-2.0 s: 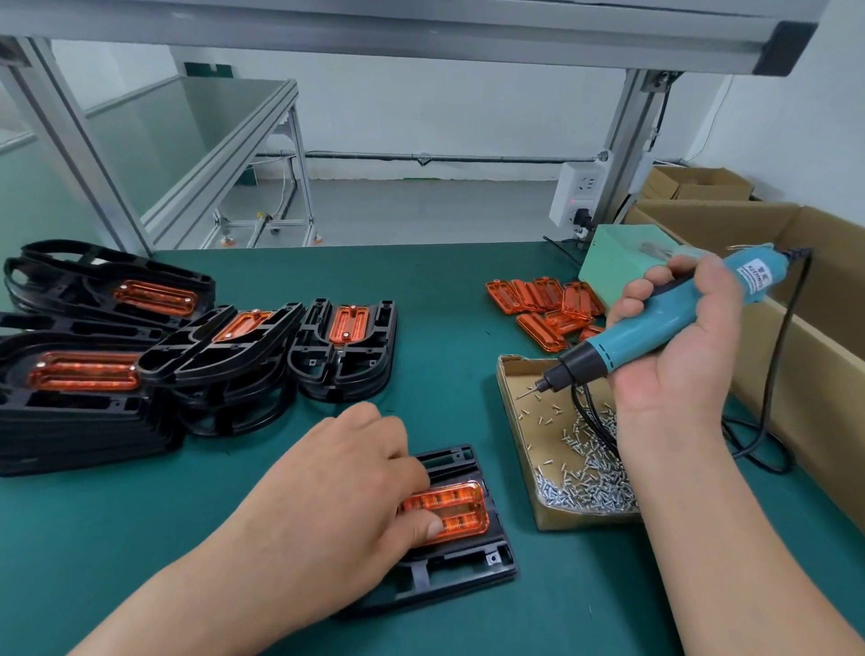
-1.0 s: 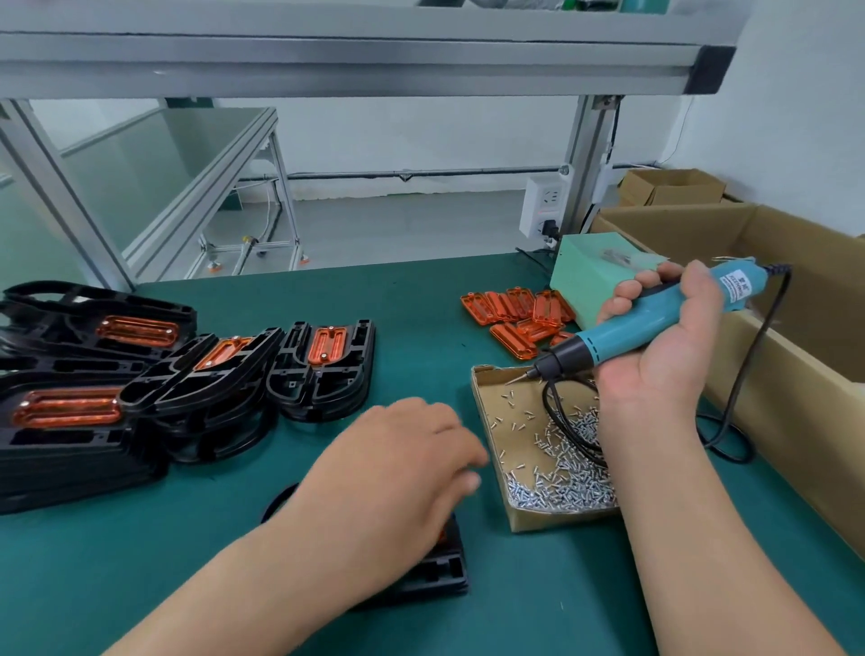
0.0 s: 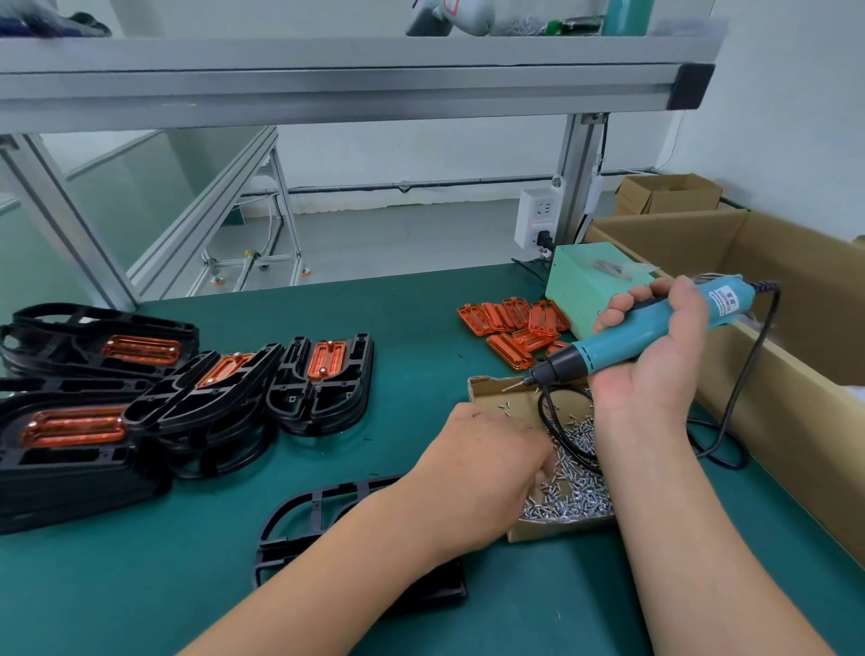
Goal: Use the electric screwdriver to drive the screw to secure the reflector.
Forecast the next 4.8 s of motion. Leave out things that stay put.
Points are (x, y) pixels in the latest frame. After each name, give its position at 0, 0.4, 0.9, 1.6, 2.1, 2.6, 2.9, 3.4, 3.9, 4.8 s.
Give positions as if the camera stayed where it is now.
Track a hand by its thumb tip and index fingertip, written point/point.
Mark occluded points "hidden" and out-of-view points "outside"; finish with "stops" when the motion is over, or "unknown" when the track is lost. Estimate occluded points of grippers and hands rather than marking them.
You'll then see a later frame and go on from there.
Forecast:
teal electric screwdriver: (638, 333) (634, 332) (632, 332) (633, 331) (633, 331) (581, 342) (574, 349) (564, 352) (551, 348) (512, 369)
black plastic base: (345, 525) (345, 525) (345, 525) (345, 525) (345, 525) (345, 525) (345, 525) (345, 525) (345, 525) (377, 572)
small silver screw: hidden hidden hidden hidden hidden hidden hidden (440, 473) (438, 469) (436, 517)
left hand: (535, 458)/(548, 464) (557, 465)/(543, 464) (551, 467)/(544, 467) (558, 451)/(551, 455) (540, 436)/(547, 443) (389, 449)/(384, 448) (416, 469)/(418, 469) (416, 477)/(430, 484) (418, 473)/(425, 461) (419, 532)/(418, 483)
right hand: (659, 280)/(649, 290) (654, 279)/(646, 289) (651, 280)/(645, 290) (652, 280)/(646, 290) (653, 279)/(645, 289) (593, 285)/(582, 294) (594, 287)/(576, 293) (578, 289)/(559, 298) (562, 285)/(542, 297) (501, 311)/(489, 324)

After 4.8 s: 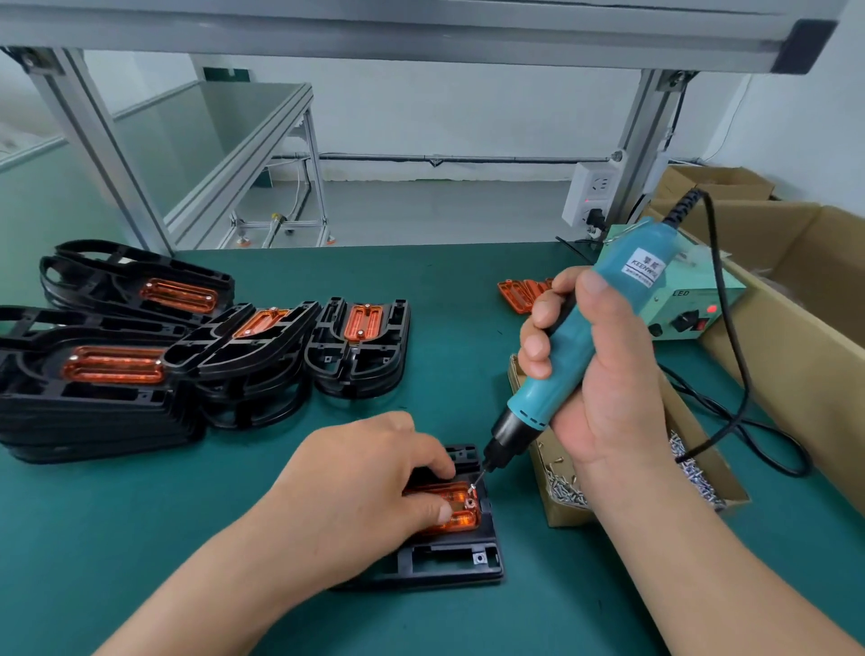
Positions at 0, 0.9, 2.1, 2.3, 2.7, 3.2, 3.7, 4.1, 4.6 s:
teal electric screwdriver: (578, 345) (569, 351) (611, 331) (614, 334) (613, 334) (620, 335) (635, 334) stops
black plastic base: (412, 541) (416, 545) (421, 519) stops
small silver screw: (472, 492) (470, 501) (491, 505) stops
left hand: (460, 506)/(459, 456) (456, 503)/(459, 476) (390, 432)/(443, 414) (415, 432)/(439, 402) (436, 429)/(442, 406) (444, 450)/(461, 419) (450, 432)/(460, 440) (466, 443)/(475, 432) (470, 444)/(476, 434)
right hand: (572, 280)/(558, 293) (521, 327)/(502, 320) (627, 264)/(601, 278) (636, 265)/(614, 278) (627, 269)/(611, 279) (638, 269)/(620, 277) (670, 263)/(647, 275) stops

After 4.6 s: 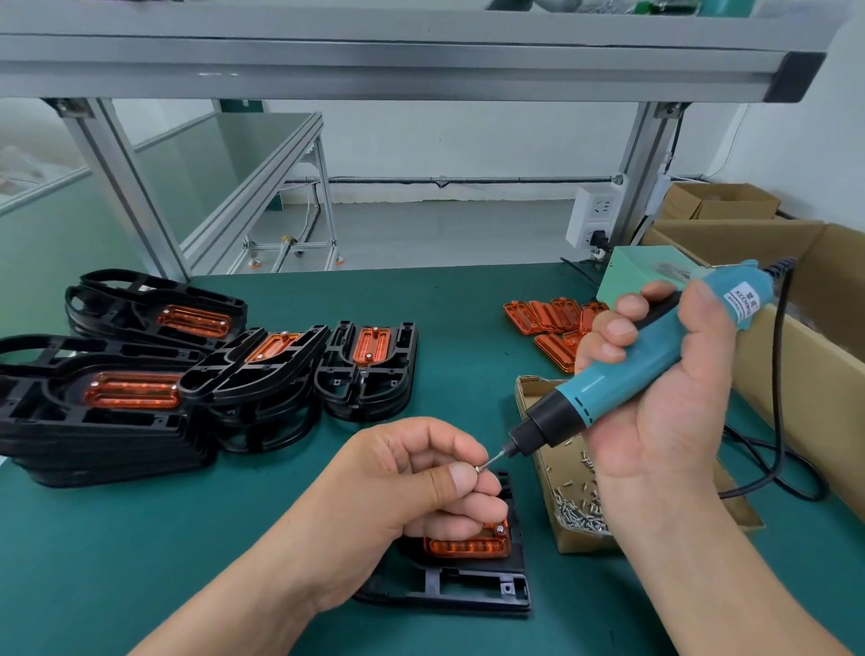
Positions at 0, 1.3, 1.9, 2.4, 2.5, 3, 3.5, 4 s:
teal electric screwdriver: (638, 360) (597, 367) (545, 381) (483, 383) (473, 384) (476, 383) (570, 308) (489, 421)
black plastic base: (434, 549) (434, 549) (431, 547) (432, 549) (430, 551) (432, 549) (433, 547) (355, 540)
orange reflector: (468, 537) (468, 537) (468, 537) (468, 537) (468, 537) (468, 537) (468, 537) (389, 523)
small silver screw: (500, 530) (500, 530) (500, 530) (500, 530) (500, 530) (500, 530) (500, 530) (420, 516)
small silver screw: (480, 468) (459, 493) (439, 523) (430, 529) (430, 529) (431, 529) (429, 534) hidden
left hand: (477, 470)/(483, 459) (415, 452)/(427, 424) (414, 496)/(429, 447) (416, 504)/(429, 469) (417, 504)/(424, 483) (418, 505)/(438, 471) (413, 503)/(428, 461) (393, 541)/(398, 422)
right hand: (675, 289)/(646, 303) (607, 299)/(587, 314) (538, 330)/(523, 341) (430, 362)/(420, 354) (413, 365)/(409, 360) (431, 359)/(414, 357) (559, 240)/(500, 258) (455, 357)/(474, 314)

